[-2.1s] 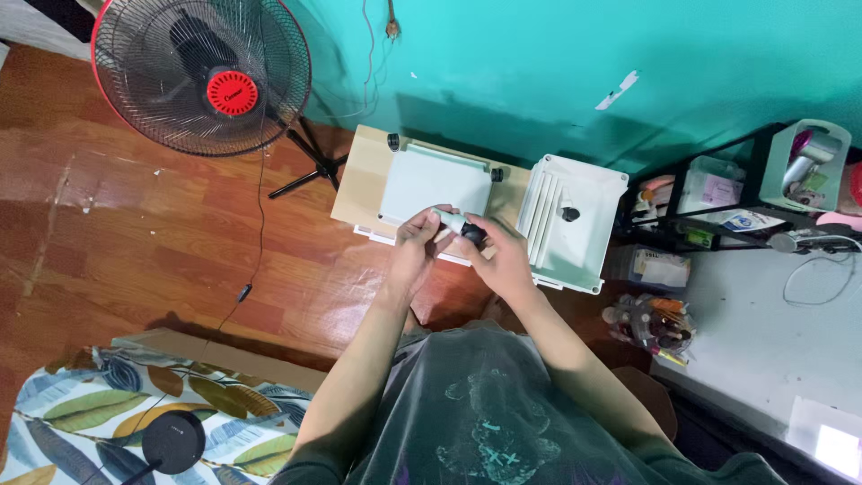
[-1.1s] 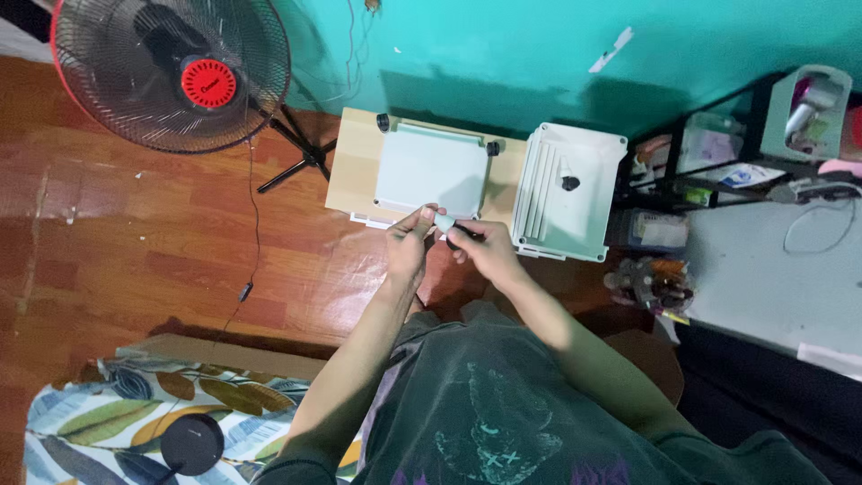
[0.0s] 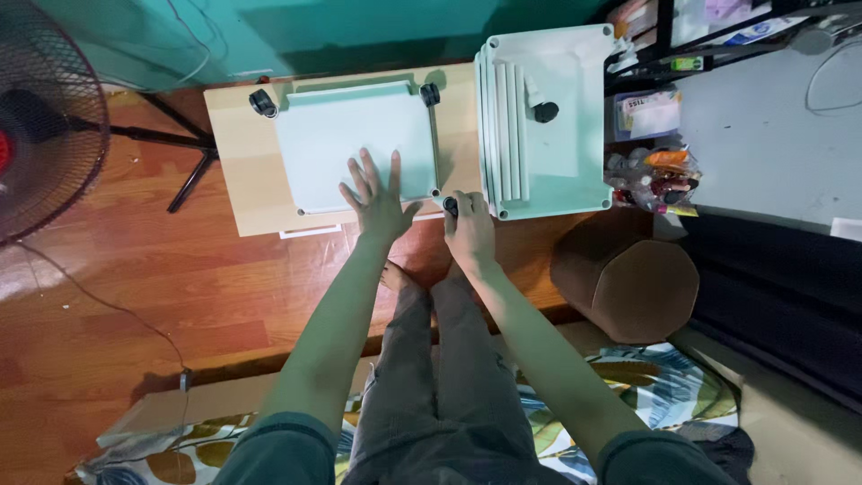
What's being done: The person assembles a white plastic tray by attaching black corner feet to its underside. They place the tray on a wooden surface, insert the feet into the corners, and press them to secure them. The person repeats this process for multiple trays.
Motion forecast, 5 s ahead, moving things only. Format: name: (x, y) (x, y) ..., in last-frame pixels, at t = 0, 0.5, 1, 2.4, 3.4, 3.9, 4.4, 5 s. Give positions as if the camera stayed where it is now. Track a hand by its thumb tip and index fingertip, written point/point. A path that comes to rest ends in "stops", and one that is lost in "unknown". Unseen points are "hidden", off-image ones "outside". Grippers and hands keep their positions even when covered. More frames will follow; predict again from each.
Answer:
black caster wheel with pale stem: (450, 205) (445, 193) (436, 195) (431, 188) (439, 191) (431, 190) (436, 191) (436, 182)
left hand: (422, 200)/(393, 151) (422, 207)/(394, 150) (418, 211)/(394, 151) (412, 212)/(394, 148) stops
right hand: (448, 212)/(455, 193) (447, 206)/(440, 190) (427, 204)/(440, 197) (422, 182)/(444, 197) (449, 207)/(439, 189) (435, 203)/(422, 172) (429, 182)/(447, 196) (429, 167)/(448, 189)

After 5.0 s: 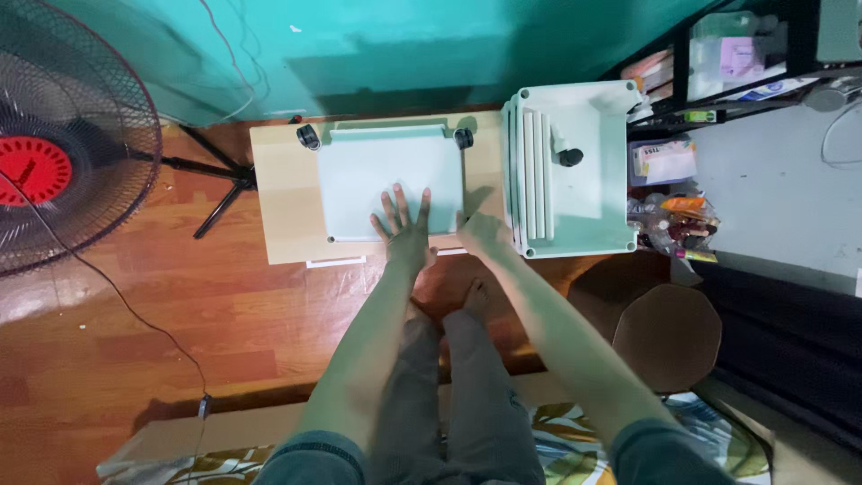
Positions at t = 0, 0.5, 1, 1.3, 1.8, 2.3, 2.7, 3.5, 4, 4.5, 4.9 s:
right hand: (456, 210)/(472, 231) (456, 230)/(477, 252) (462, 235)/(468, 236) (467, 213)/(484, 237) (449, 219)/(468, 248) (460, 222)/(472, 231) (472, 241)/(466, 233) (458, 231)/(477, 244) (465, 247)/(462, 238) (474, 240)/(459, 222) (451, 215)/(464, 250)

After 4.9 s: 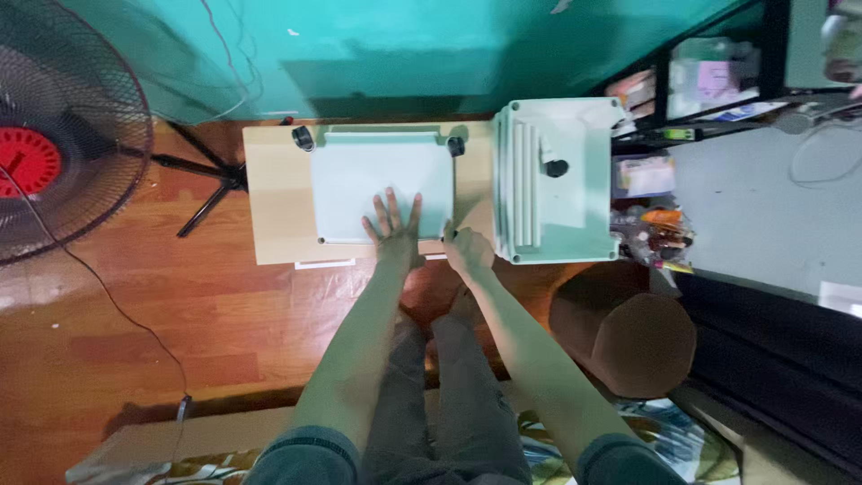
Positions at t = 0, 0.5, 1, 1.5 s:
black caster wheel with pale stem: (450, 237) (466, 255) stops
left hand: (421, 263)/(418, 197) (432, 249)/(420, 228) (425, 279)/(431, 278) (496, 276)/(495, 272)
right hand: (445, 222)/(457, 256) (490, 260)/(486, 278) (542, 278)/(533, 283) (584, 269)/(573, 282)

